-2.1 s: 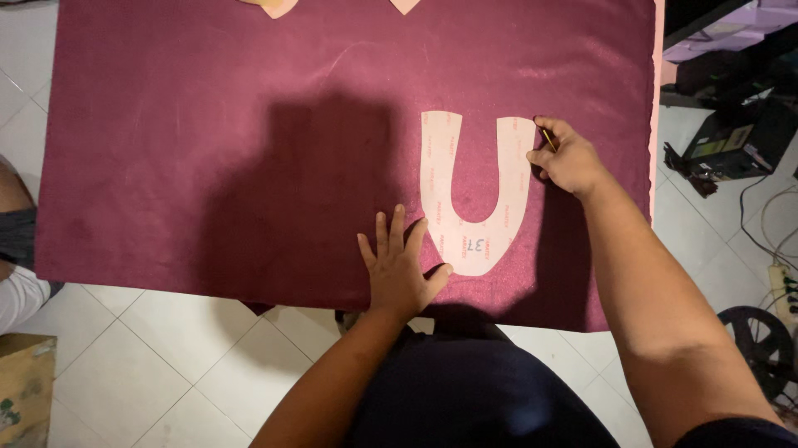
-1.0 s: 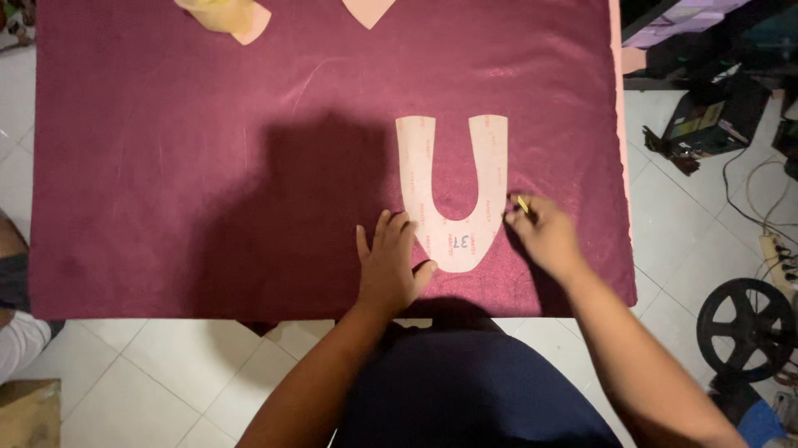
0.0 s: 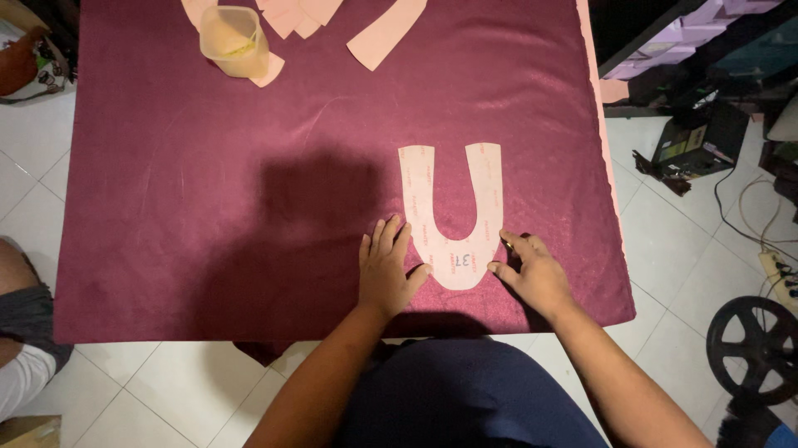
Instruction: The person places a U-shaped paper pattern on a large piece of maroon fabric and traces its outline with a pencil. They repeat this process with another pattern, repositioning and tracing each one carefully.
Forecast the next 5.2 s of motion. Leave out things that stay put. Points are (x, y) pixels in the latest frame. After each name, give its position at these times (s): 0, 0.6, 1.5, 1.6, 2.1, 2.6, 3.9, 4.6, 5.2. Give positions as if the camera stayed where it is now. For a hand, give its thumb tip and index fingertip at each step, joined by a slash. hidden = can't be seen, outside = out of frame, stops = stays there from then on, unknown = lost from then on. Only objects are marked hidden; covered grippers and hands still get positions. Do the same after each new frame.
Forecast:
thin yellow pencil: (507, 245) (461, 198) (417, 222) (417, 226) (414, 184) (410, 162) (419, 149) (423, 147) (433, 147)
left hand: (428, 271)/(406, 225) (439, 264)/(425, 234) (444, 269)/(430, 245) (446, 266)/(435, 250) (446, 259)/(438, 250) (434, 235)/(429, 216) (421, 243)/(424, 190) stops
right hand: (487, 265)/(501, 228) (453, 203)/(455, 206) (416, 227)/(413, 225) (414, 226)/(412, 224) (408, 190)/(411, 190) (402, 160)/(401, 157) (413, 146)/(413, 141) (423, 141)/(421, 139) (426, 139)/(428, 140)

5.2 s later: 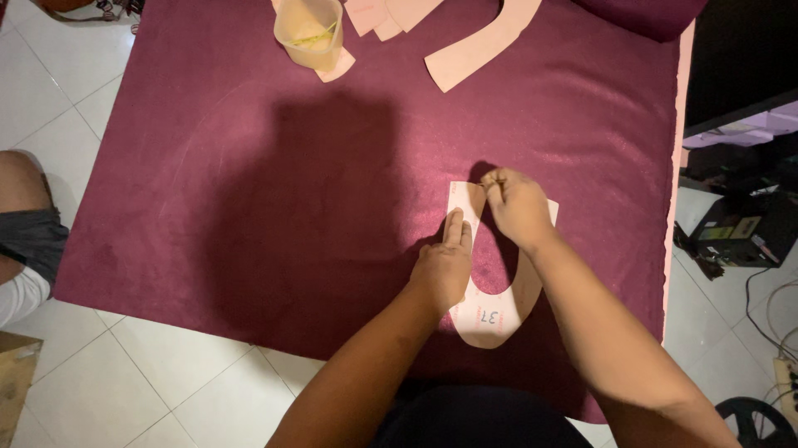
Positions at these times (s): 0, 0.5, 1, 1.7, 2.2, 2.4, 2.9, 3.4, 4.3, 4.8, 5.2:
thin yellow pencil: (486, 184) (465, 180) (496, 187) (489, 203) (476, 252) (493, 193) (486, 226) (488, 213) (477, 264) (478, 260) (477, 292)
left hand: (447, 276)/(463, 221) (449, 274)/(462, 221) (446, 290)/(463, 220) (455, 305)/(461, 224) (455, 303)/(461, 223) (455, 302)/(461, 221) (457, 301)/(462, 220) (456, 303)/(461, 221) (442, 293)/(462, 222) stops
right hand: (482, 175)/(483, 175) (467, 173)/(465, 170) (492, 182)/(497, 181) (484, 203)/(489, 203) (474, 251)/(477, 250) (493, 190)/(493, 188) (484, 230)/(486, 232) (486, 216)/(487, 208) (476, 272)/(476, 266) (486, 275)/(483, 263) (478, 294)/(480, 290)

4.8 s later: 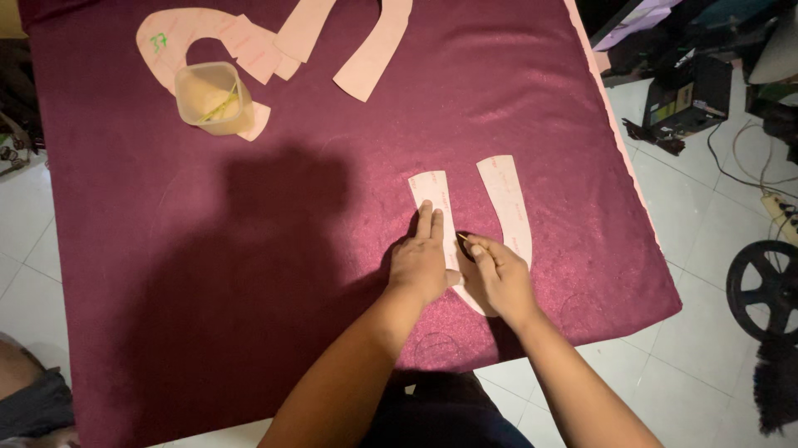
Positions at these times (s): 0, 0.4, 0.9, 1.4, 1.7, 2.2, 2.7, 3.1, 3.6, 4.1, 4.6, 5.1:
thin yellow pencil: (464, 239) (476, 269) (486, 265) (488, 264) (494, 263) (511, 254) (521, 242) (524, 251) (516, 258) (473, 261) (512, 213) (495, 197)
left hand: (453, 283)/(433, 209) (450, 283)/(433, 208) (456, 284)/(432, 209) (459, 284)/(431, 209) (458, 285)/(430, 209) (459, 285)/(430, 209) (459, 286)/(430, 210) (459, 286)/(430, 210) (458, 285)/(429, 209) (455, 283)/(430, 209) (458, 287)/(430, 212) (441, 257)/(427, 219)
right hand: (477, 250)/(470, 239) (478, 270)/(478, 265) (483, 260)/(481, 259) (500, 261)/(498, 261) (495, 262)/(493, 261) (511, 250)/(512, 251) (519, 241)/(522, 241) (522, 250)/(522, 250) (515, 256)/(516, 256) (481, 262)/(478, 261) (510, 211)/(512, 210) (497, 201)/(500, 207)

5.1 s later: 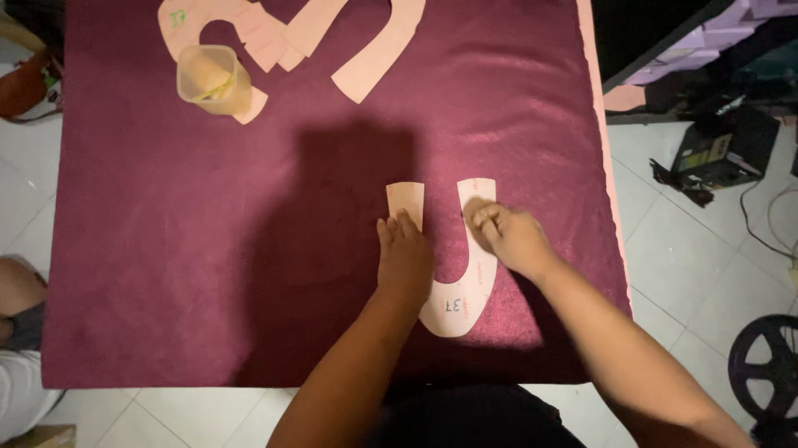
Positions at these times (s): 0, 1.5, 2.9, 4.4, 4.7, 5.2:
thin yellow pencil: (480, 217) (469, 178) (500, 174) (503, 200) (498, 262) (499, 191)
left hand: (415, 266)/(408, 226) (436, 260)/(461, 206) (433, 258)/(461, 208) (429, 260)/(460, 211) (429, 268)/(459, 211) (424, 263)/(460, 217)
right hand: (480, 221)/(484, 227) (469, 177)/(467, 169) (495, 175)/(497, 173) (499, 201)/(499, 201) (500, 265)/(498, 263) (504, 191)/(500, 196)

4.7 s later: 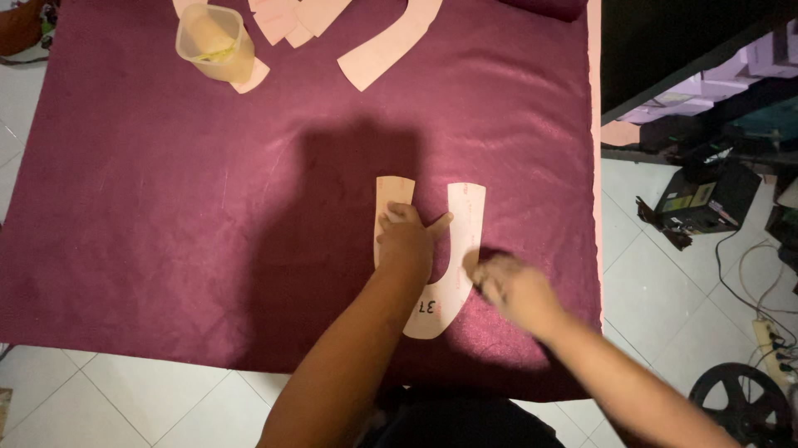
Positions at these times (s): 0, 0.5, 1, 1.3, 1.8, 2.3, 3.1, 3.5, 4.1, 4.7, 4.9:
thin yellow pencil: (479, 270) (489, 201) (491, 187) (472, 302) (468, 295) (463, 310) (457, 316) (457, 312) (451, 326) (443, 327) (409, 316)
left hand: (409, 269)/(448, 215) (406, 263)/(447, 221) (406, 265)/(449, 216) (408, 261)/(446, 223) (410, 299)/(430, 214) (414, 289)/(401, 241) (419, 299)/(399, 238) (415, 307)/(397, 240) (416, 309)/(397, 237) (415, 305)/(397, 241) (403, 277)/(399, 235)
right hand: (481, 274)/(479, 272) (495, 200)/(490, 206) (487, 182)/(487, 186) (475, 302)/(475, 301) (474, 301)/(473, 295) (466, 314)/(465, 306) (458, 323)/(458, 317) (458, 317)/(460, 311) (457, 327)/(456, 322) (445, 331)/(443, 325) (422, 334)/(416, 325)

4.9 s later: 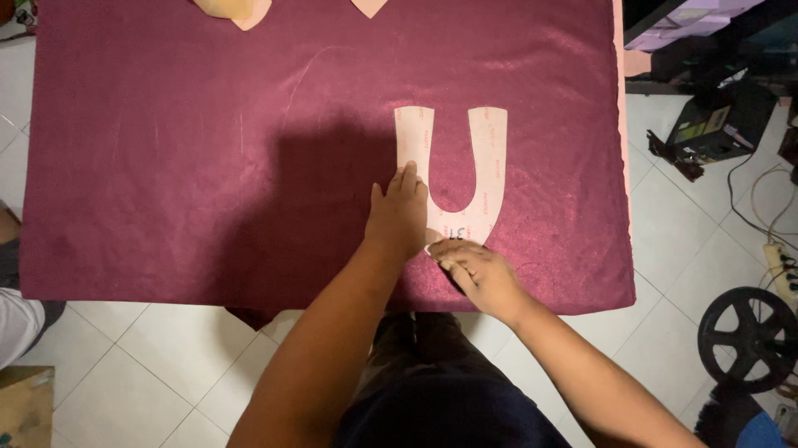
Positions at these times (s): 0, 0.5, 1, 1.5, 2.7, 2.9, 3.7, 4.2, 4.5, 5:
thin yellow pencil: (436, 251) (449, 260) (478, 257) (422, 229) (458, 263) (488, 247) (416, 209) (424, 217) (414, 195) (476, 155)
left hand: (425, 218)/(418, 175) (428, 232)/(416, 182) (428, 233)/(417, 179) (419, 216)/(418, 180) (427, 234)/(419, 178) (426, 232)/(419, 180) (454, 268)/(438, 240) (457, 270)/(435, 234) (456, 260)/(435, 237) (446, 266)/(443, 243)
right hand: (451, 267)/(444, 260) (456, 267)/(452, 262) (480, 258)/(476, 253) (436, 241)/(430, 238) (465, 268)/(462, 262) (491, 250)/(492, 242) (423, 216)/(417, 215) (427, 226)/(426, 222) (418, 200)/(417, 195) (471, 166)/(459, 165)

